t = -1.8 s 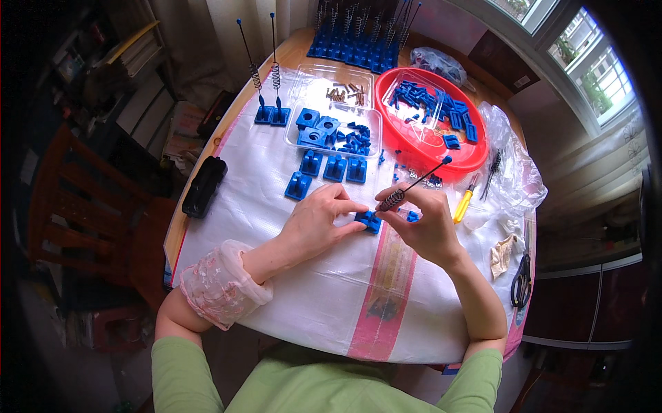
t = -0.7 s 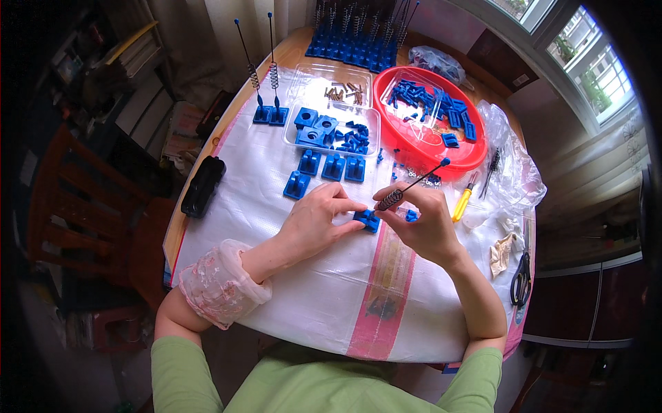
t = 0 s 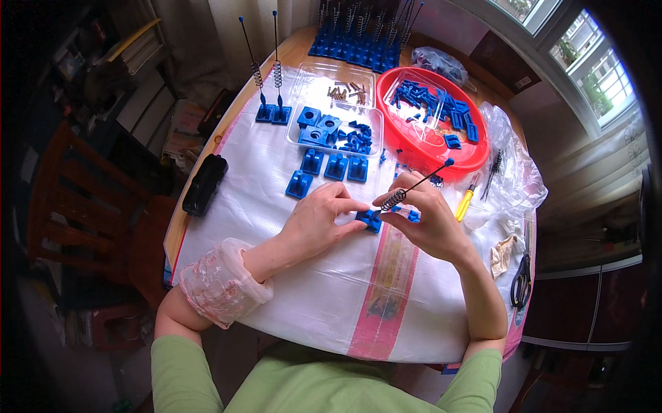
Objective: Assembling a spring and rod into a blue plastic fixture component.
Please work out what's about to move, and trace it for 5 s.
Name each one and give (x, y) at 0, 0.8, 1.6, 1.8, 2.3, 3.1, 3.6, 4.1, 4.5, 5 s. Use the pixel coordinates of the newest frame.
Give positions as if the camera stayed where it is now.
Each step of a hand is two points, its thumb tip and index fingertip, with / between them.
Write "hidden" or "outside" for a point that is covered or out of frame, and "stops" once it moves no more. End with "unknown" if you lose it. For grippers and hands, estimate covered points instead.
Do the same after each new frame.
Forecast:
black coiled spring rod with blue ends: (403, 193) (404, 194) (402, 194) (398, 190) (378, 180) (376, 180) (386, 186) (396, 193) (397, 197) (394, 200)
crumpled beige rag: (503, 254) (503, 254) (503, 254) (503, 254) (502, 255) (501, 257) (439, 282) (376, 247) (373, 237) (374, 236)
right hand: (384, 217)/(379, 204) (383, 215)/(378, 207) (400, 206)/(399, 193) (419, 202)/(420, 190) (437, 238)/(442, 223) (501, 259)/(504, 253) (442, 280)/(446, 273) (382, 248)/(382, 239) (378, 241)/(380, 228) (377, 240)/(378, 228)

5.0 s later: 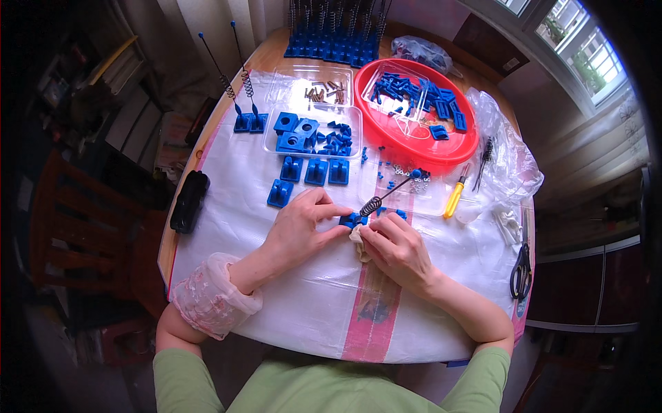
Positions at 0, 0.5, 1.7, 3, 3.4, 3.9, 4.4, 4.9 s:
crumpled beige rag: (359, 241) (361, 243) (358, 240) (361, 232) (366, 249) (451, 258) (433, 262) (434, 263)
right hand: (366, 242)/(365, 231) (370, 244)/(365, 232) (367, 243)/(368, 233) (371, 234)/(378, 228) (379, 245)/(387, 244) (461, 256)/(464, 257) (452, 257)/(445, 251) (450, 260)/(451, 255)

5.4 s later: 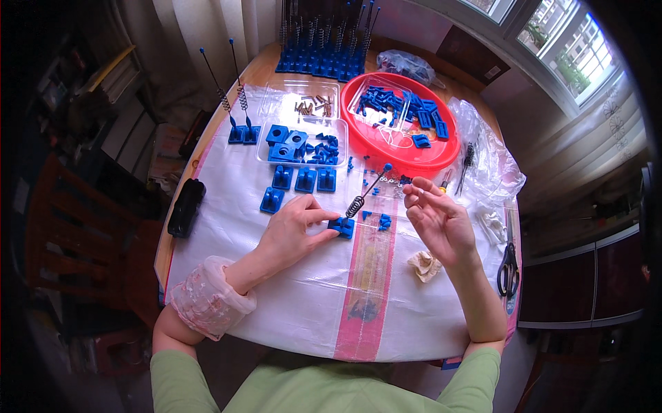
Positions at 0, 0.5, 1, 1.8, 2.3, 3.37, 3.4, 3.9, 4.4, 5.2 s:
black coiled spring rod with blue ends: (362, 198) (360, 198) (360, 199) (360, 198) (364, 198) (366, 190) (367, 189) (372, 178) (391, 161) (399, 154)
blue plastic square base: (341, 227) (341, 227) (341, 228) (341, 228) (341, 227) (344, 231) (345, 230) (350, 231) (357, 225) (356, 226)
left hand: (333, 234)/(333, 218) (332, 235)/(333, 218) (332, 235)/(333, 218) (332, 235)/(333, 219) (333, 236)/(334, 218) (337, 240)/(339, 222) (337, 239)/(339, 222) (344, 237)/(348, 219) (352, 233)/(356, 210) (361, 230)/(364, 210)
right hand: (428, 191)/(415, 178) (423, 201)/(412, 181) (416, 221)/(411, 186) (418, 222)/(413, 187) (381, 219)/(377, 215) (365, 235)/(366, 213) (364, 236)/(366, 212) (355, 248)/(358, 219) (359, 243)/(364, 219) (357, 243)/(363, 221)

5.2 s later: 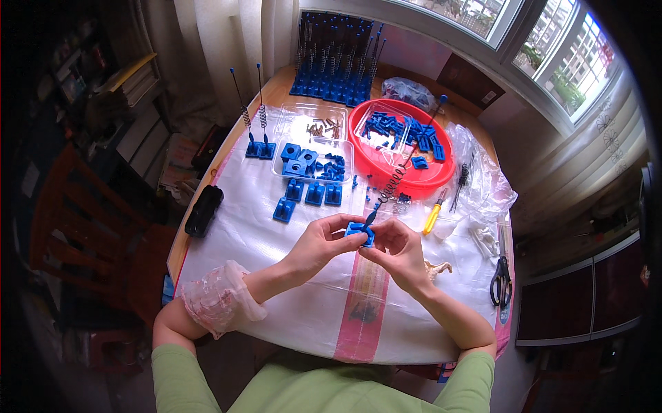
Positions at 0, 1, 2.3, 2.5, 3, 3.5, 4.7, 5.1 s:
black coiled spring rod with blue ends: (399, 172) (436, 238) (433, 259) (433, 260) (433, 262) (431, 264) (428, 269) (426, 271)
blue plastic square base: (360, 234) (360, 242) (360, 255) (360, 256) (359, 259) (355, 263) stops
left hand: (364, 238)/(367, 221) (367, 255)/(368, 234) (365, 266)/(366, 246) (366, 265)/(366, 249) (366, 268)/(370, 255) (366, 271)/(370, 266) stops
right hand: (360, 250)/(366, 231) (398, 262)/(404, 243) (393, 267)/(396, 258) (392, 269)/(394, 259) (389, 270)/(389, 261) (385, 271)/(386, 263) (382, 274)/(382, 265) (381, 276)/(381, 268)

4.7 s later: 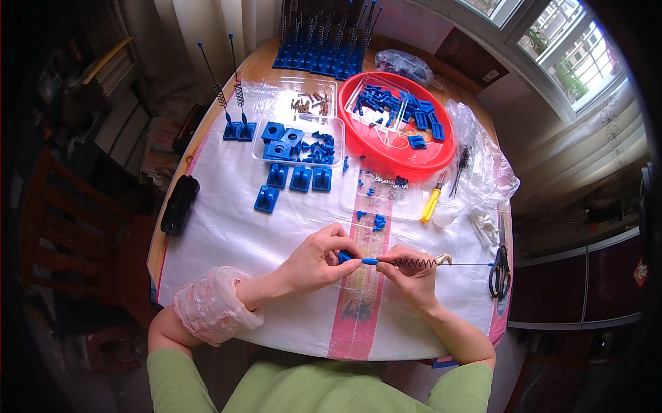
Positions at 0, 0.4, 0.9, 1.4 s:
black coiled spring rod with blue ends: (427, 263) (425, 266) (423, 278) (419, 272)

